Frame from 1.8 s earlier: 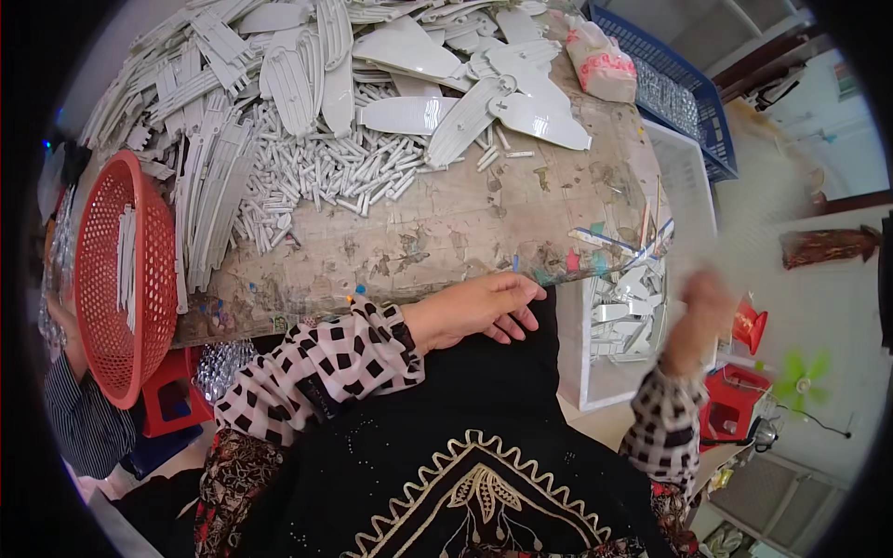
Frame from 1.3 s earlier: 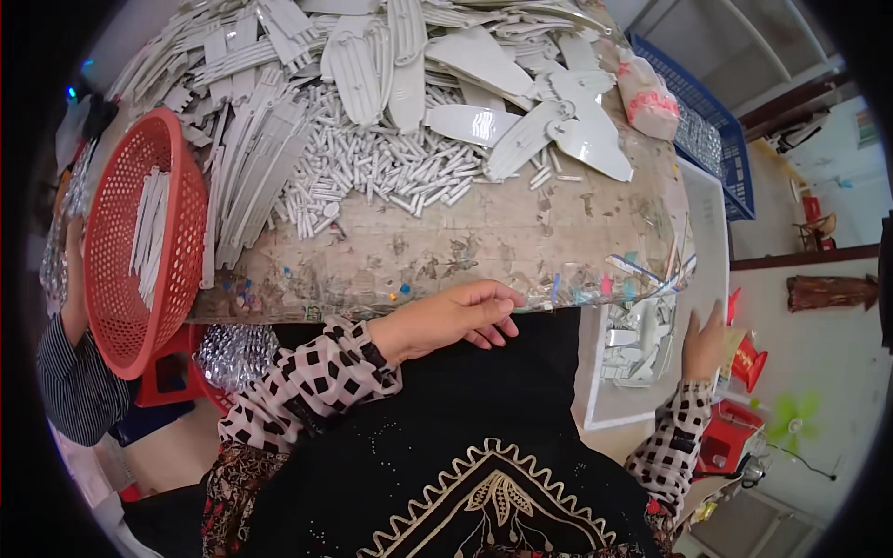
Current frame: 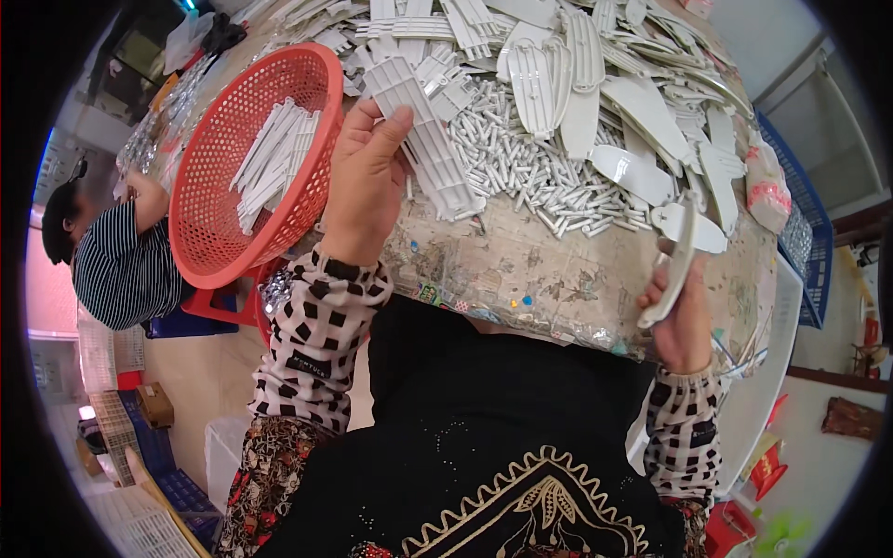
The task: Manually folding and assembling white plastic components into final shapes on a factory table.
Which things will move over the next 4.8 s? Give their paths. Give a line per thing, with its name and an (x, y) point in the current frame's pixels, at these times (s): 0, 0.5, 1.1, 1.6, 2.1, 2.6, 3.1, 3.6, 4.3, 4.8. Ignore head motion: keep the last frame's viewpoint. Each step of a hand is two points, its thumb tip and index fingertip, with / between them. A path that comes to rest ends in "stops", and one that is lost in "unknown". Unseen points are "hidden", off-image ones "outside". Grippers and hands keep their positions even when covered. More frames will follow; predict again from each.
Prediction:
curved white plastic cover: (677, 265) (701, 245) (631, 294) (613, 276) (604, 298) (597, 299) (590, 338) (585, 323) (598, 286) (596, 288)
ribbed white plastic strip: (423, 139) (608, 268) (547, 243) (568, 284) (579, 308) (576, 313) (590, 323) (585, 308) (597, 277) (597, 277)
left hand: (411, 111)/(408, 100) (582, 278)/(585, 254) (495, 166)/(544, 161) (570, 231)/(589, 206) (587, 264)/(598, 227) (603, 264)/(611, 245) (586, 347)/(621, 270) (581, 343)/(573, 318) (572, 299)/(567, 282) (575, 300)/(572, 282)
right hand: (684, 260)/(667, 241) (627, 280)/(655, 226) (607, 338)/(670, 260) (599, 325)/(616, 273) (588, 343)/(612, 282) (578, 334)/(609, 274) (618, 337)/(620, 318) (638, 305)/(635, 292) (624, 270)/(624, 251) (616, 281)/(624, 271)

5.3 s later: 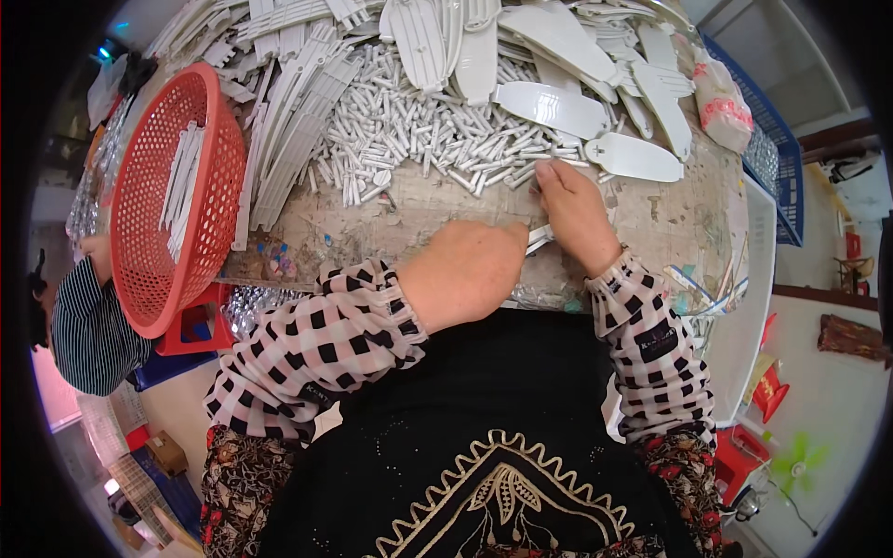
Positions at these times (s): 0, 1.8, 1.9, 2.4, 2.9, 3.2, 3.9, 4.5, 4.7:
curved white plastic cover: (537, 243) (808, 295) hidden hidden hidden hidden hidden hidden hidden
curved white plastic cover: (636, 158) (636, 158) (636, 158) (636, 158) (597, 213) (552, 203) (586, 253) (577, 253) (551, 233)
ribbed white plastic strip: hidden hidden hidden hidden hidden hidden hidden (304, 130) (383, 186)
left hand: (509, 262)/(502, 248) (634, 269)/(634, 293) (629, 274)/(631, 296) (604, 316)/(607, 316) (534, 248)/(550, 251) (520, 249)/(526, 232) (354, 149)/(347, 129) (298, 157)/(288, 161) (362, 189)/(362, 180)
right hand: (537, 165)/(536, 185) (728, 321)/(733, 317) (726, 316)/(729, 314) (694, 240)/(700, 208) (632, 229)/(607, 188) (595, 248)/(633, 203) (613, 244)/(574, 232) (589, 246)/(566, 226) (544, 269)/(522, 196)

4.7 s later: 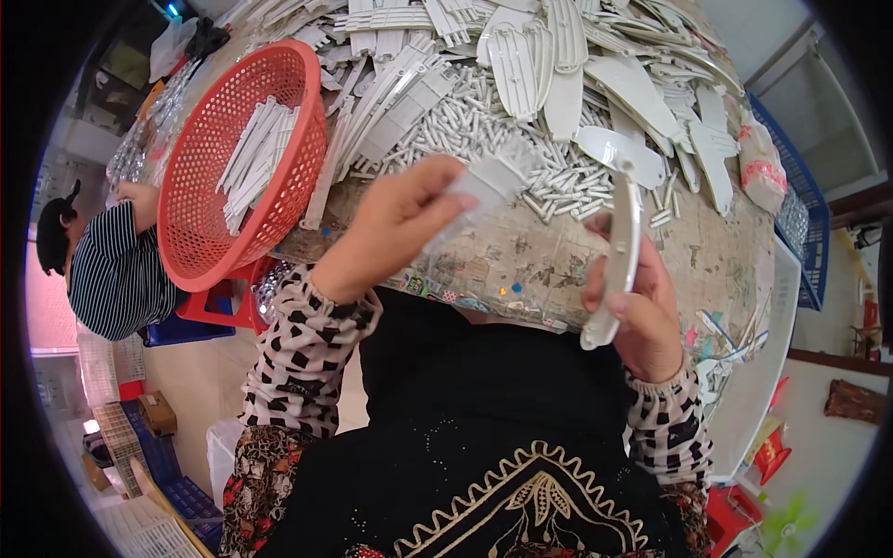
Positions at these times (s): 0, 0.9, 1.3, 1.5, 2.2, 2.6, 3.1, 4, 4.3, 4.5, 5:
curved white plastic cover: (621, 261) (666, 305) (599, 261) (589, 282) (619, 311) (621, 319) (607, 318) (591, 307) (591, 312) (590, 299) (581, 301)
ribbed white plastic strip: (477, 193) (497, 247) (558, 275) (570, 304) (588, 316) (599, 291) (528, 307) (559, 303) (551, 307) (556, 304) (584, 290)
left hand: (459, 190)/(457, 183) (470, 139)/(502, 152) (557, 224)/(576, 190) (564, 248)/(576, 208) (599, 313)/(610, 237) (609, 321)/(616, 235) (583, 284)/(591, 237) (584, 279)/(603, 235) (579, 279)/(599, 240) (592, 280)/(606, 243) (586, 317)/(611, 231)
right hand: (615, 289)/(597, 226) (673, 345)/(644, 266) (594, 311)/(596, 269) (579, 324)/(596, 270) (591, 374)/(626, 295) (584, 378)/(626, 299) (612, 367)/(613, 302) (574, 356)/(601, 281) (581, 356)/(594, 286) (563, 344)/(601, 275) (619, 308)/(635, 275)

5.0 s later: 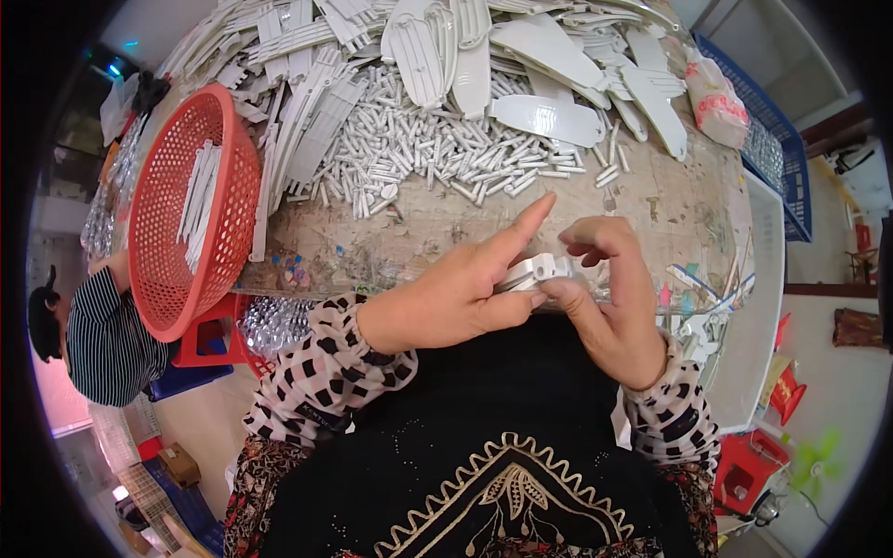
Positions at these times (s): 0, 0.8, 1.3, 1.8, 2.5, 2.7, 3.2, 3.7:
curved white plastic cover: (525, 282) (532, 286) (541, 239) (541, 242) (544, 240) (544, 241) (643, 284) (728, 259)
ribbed white plastic strip: (516, 272) (526, 270) (538, 230) (541, 230) (543, 229) (544, 229) (615, 363) hidden
small white plastic pin: hidden hidden (595, 193) hidden hidden hidden (629, 198) hidden
left hand: (526, 300)/(540, 203) (512, 308)/(504, 283) (512, 263)/(505, 242) (515, 262)/(509, 244) (507, 260)/(508, 248) (510, 259)/(513, 245) (661, 267)/(661, 253) (634, 271)/(634, 292)
right hand: (557, 285)/(569, 246) (604, 228)/(605, 221) (607, 202)/(608, 191) (577, 240)/(570, 227) (533, 164)/(541, 185) (540, 160)/(553, 176) (630, 327)/(610, 314) (721, 301)/(734, 299)

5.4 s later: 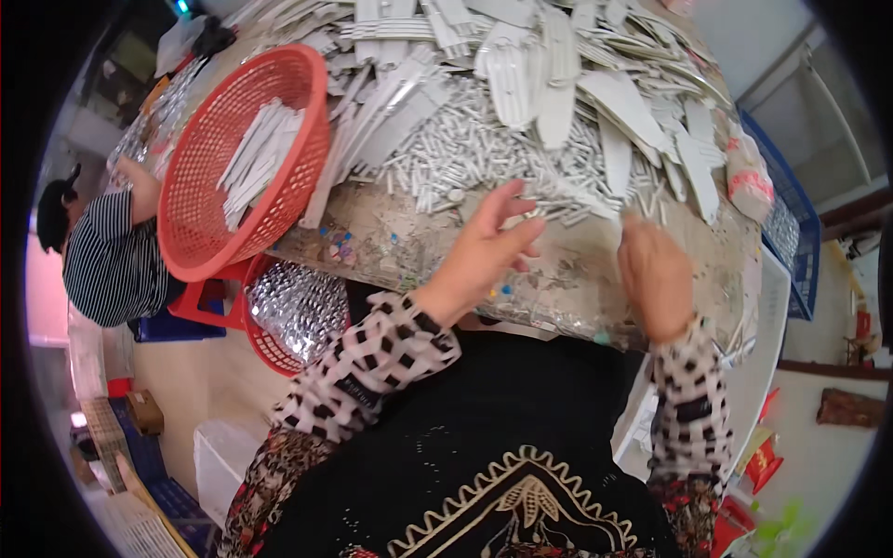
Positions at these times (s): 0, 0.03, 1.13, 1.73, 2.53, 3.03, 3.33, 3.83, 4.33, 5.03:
curved white plastic cover: (593, 204) (572, 217) (639, 214) (614, 237) (578, 284) (572, 286) (565, 279) (573, 327) (588, 267) (589, 268)
ribbed white plastic strip: hidden hidden (499, 198) (518, 276) (540, 285) (539, 292) (535, 284) (565, 314) (586, 258) (590, 258)
left hand: (530, 213)/(532, 199) (535, 212)/(537, 201) (458, 224)/(459, 213) (530, 216)/(560, 256) (553, 259)/(566, 216) (555, 266)/(567, 222) (561, 263)/(570, 230) (567, 341)/(581, 301) (567, 278)/(558, 265) (566, 278)/(561, 267)
right hand: (630, 237)/(629, 208) (621, 251)/(620, 223) (590, 254)/(601, 216) (585, 283)/(629, 227) (552, 332)/(578, 272) (543, 332)/(580, 264) (545, 326)/(577, 265) (597, 327)/(602, 312) (657, 234)/(663, 224) (613, 269)/(612, 261)

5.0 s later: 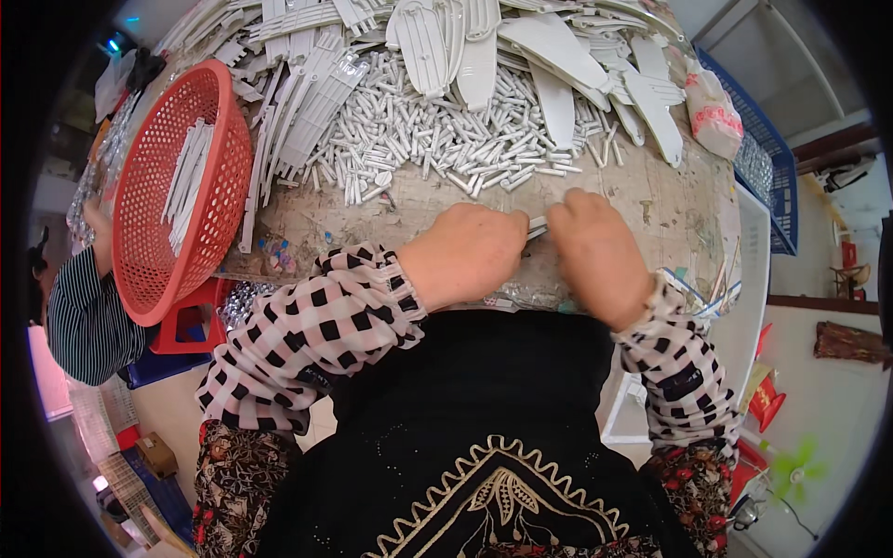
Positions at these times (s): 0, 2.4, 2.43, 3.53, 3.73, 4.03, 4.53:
curved white plastic cover: (536, 233) (839, 323) (830, 331) (620, 342) (714, 327) (702, 358) hidden
ribbed white plastic strip: (536, 222) hidden hidden (598, 362) hidden hidden hidden
left hand: (512, 248)/(506, 236) (581, 276)/(590, 297) (579, 276)/(588, 297) (579, 310)/(603, 274) (570, 293)/(588, 280) (566, 298)/(584, 300) (519, 302)/(539, 295)
right hand: (564, 230)/(561, 221) (798, 347)/(799, 342) (792, 355)/(794, 353) (648, 383)/(605, 367) (719, 369)/(699, 365) (739, 357)/(758, 352) (598, 83)/(614, 66)

